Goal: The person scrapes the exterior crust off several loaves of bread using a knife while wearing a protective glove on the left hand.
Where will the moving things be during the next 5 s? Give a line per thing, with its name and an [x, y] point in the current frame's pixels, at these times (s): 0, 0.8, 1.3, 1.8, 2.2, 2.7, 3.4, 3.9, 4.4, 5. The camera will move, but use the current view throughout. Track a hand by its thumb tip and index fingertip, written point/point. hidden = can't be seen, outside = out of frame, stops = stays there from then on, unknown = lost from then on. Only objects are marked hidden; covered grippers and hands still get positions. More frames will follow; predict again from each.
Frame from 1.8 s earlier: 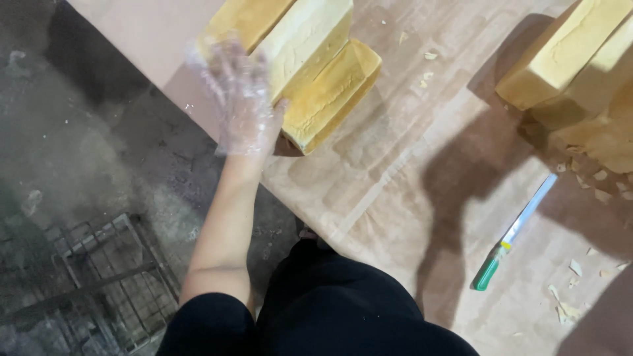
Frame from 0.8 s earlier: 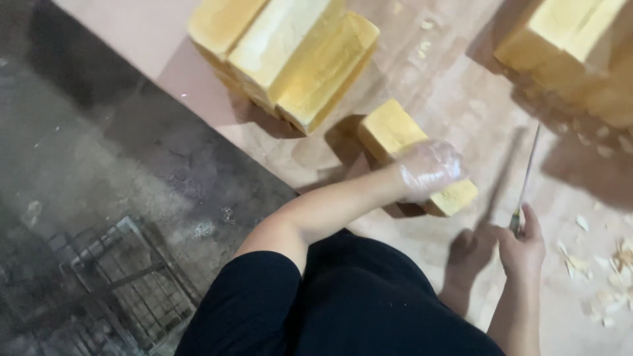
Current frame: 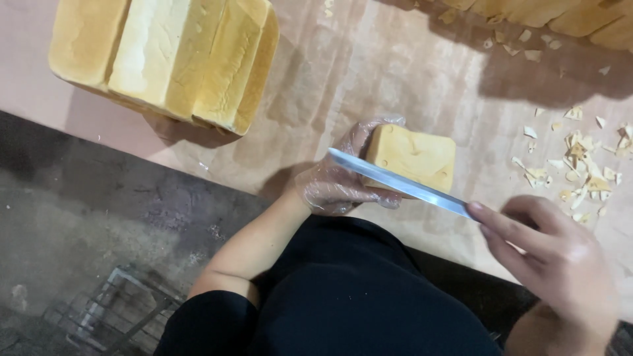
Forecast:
green-handled knife: [455, 206] [451, 187] [484, 211] [525, 206] [318, 140] [493, 109] outside outside [149, 7] [399, 111]
golden bread loaf: [408, 166] [416, 175] [417, 167] [379, 167] [111, 257] [340, 142] [311, 140] [311, 140] [311, 140] [320, 159]
left hand: [394, 208]/[399, 125] [407, 216]/[405, 135] [398, 205]/[398, 126] [378, 207]/[357, 118] [231, 245]/[85, 186] [309, 186]/[297, 133] [199, 59]/outside [197, 41]/outside [195, 41]/[149, 2] [332, 193]/[326, 128]
right hand: [483, 229]/[471, 203] [468, 203]/[461, 182] [482, 230]/[485, 212] [482, 211]/[493, 195] [342, 141]/[340, 127] [488, 126]/[491, 107] [282, 54]/[264, 27] [287, 45]/[273, 22] [279, 53]/[259, 30] [402, 131]/[398, 128]

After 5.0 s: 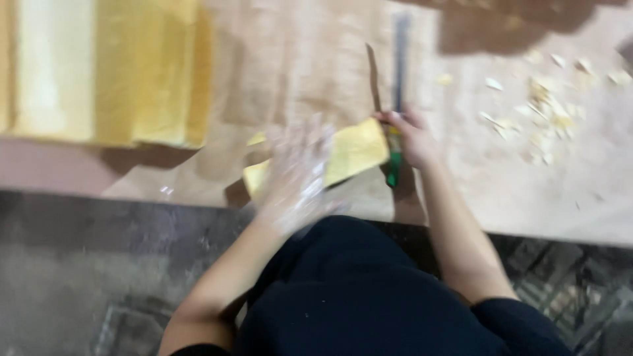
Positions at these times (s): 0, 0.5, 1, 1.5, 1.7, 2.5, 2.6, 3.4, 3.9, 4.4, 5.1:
green-handled knife: [399, 104] [374, 171] [565, 138] [529, 140] [447, 208] [517, 197] [483, 194] [475, 222] [506, 155] [522, 116] [396, 123]
golden bread loaf: [318, 160] [174, 226] [294, 214] [414, 178] [432, 183] [428, 190] [429, 188] [425, 185] [363, 188] [341, 168] [323, 173]
left hand: [336, 198]/[322, 132] [216, 255]/[142, 204] [321, 249]/[271, 200] [402, 222]/[400, 138] [415, 227]/[423, 143] [411, 231]/[415, 148] [409, 230]/[412, 146] [405, 231]/[411, 144] [403, 171]/[397, 107] [309, 229]/[273, 167] [297, 210]/[275, 177]
right hand: [401, 116]/[397, 112] [357, 170]/[352, 165] [551, 156]/[550, 153] [518, 181]/[531, 153] [480, 231]/[470, 201] [510, 213]/[513, 192] [504, 217]/[506, 194] [491, 238]/[492, 220] [481, 186]/[491, 166] [492, 125]/[506, 105] [392, 147]/[385, 127]

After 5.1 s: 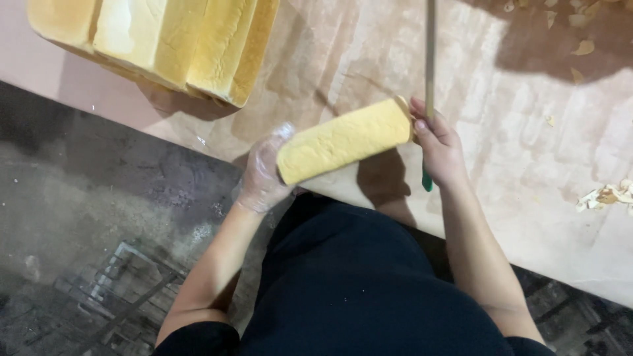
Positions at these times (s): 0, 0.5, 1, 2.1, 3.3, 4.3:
green-handled knife: [429, 99] [419, 166] [436, 174] [411, 6] [385, 146] outside
golden bread loaf: [344, 140] [368, 144] [366, 148] [282, 50] [333, 104] [199, 1]
left hand: [313, 174]/[296, 136] [334, 200]/[313, 140] [332, 198]/[308, 143] [246, 100]/[208, 79] [327, 147]/[308, 109] [236, 82]/[155, 77]
right hand: [420, 124]/[417, 103] [424, 182]/[426, 156] [443, 192]/[445, 171] [405, 7]/outside [395, 156]/[385, 136] outside

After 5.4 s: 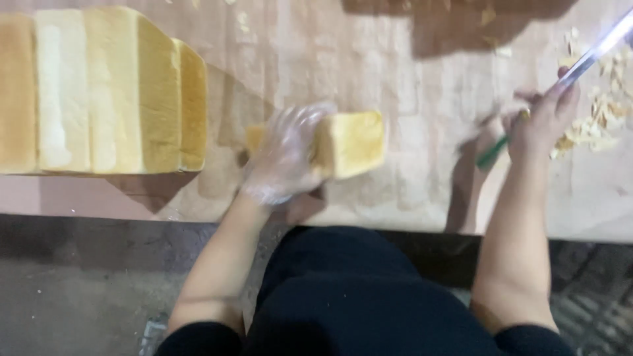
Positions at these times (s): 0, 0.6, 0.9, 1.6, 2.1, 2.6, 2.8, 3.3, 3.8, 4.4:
green-handled knife: [560, 87] [393, 184] [425, 158] [483, 159] [470, 97] [425, 142] [356, 204] [396, 179] [361, 190] [401, 148]
golden bread loaf: [331, 144] [353, 168] [348, 169] [325, 173] [231, 191] [294, 192] [303, 187] [297, 193] [290, 181] [269, 155]
left hand: [335, 166]/[329, 110] [350, 209]/[333, 130] [346, 211]/[325, 133] [327, 212]/[300, 141] [245, 227]/[198, 172] [304, 223]/[272, 156] [313, 223]/[282, 154] [311, 225]/[274, 160] [304, 218]/[265, 151] [249, 151]/[209, 134]
right hand: [551, 93]/[546, 84] [421, 190]/[401, 175] [445, 173]/[435, 153] [475, 175]/[473, 158] [418, 117]/[414, 115] [413, 164]/[407, 144] [376, 215]/[362, 198] [396, 179]/[387, 163] [379, 194]/[368, 179] [385, 176]/[386, 151]

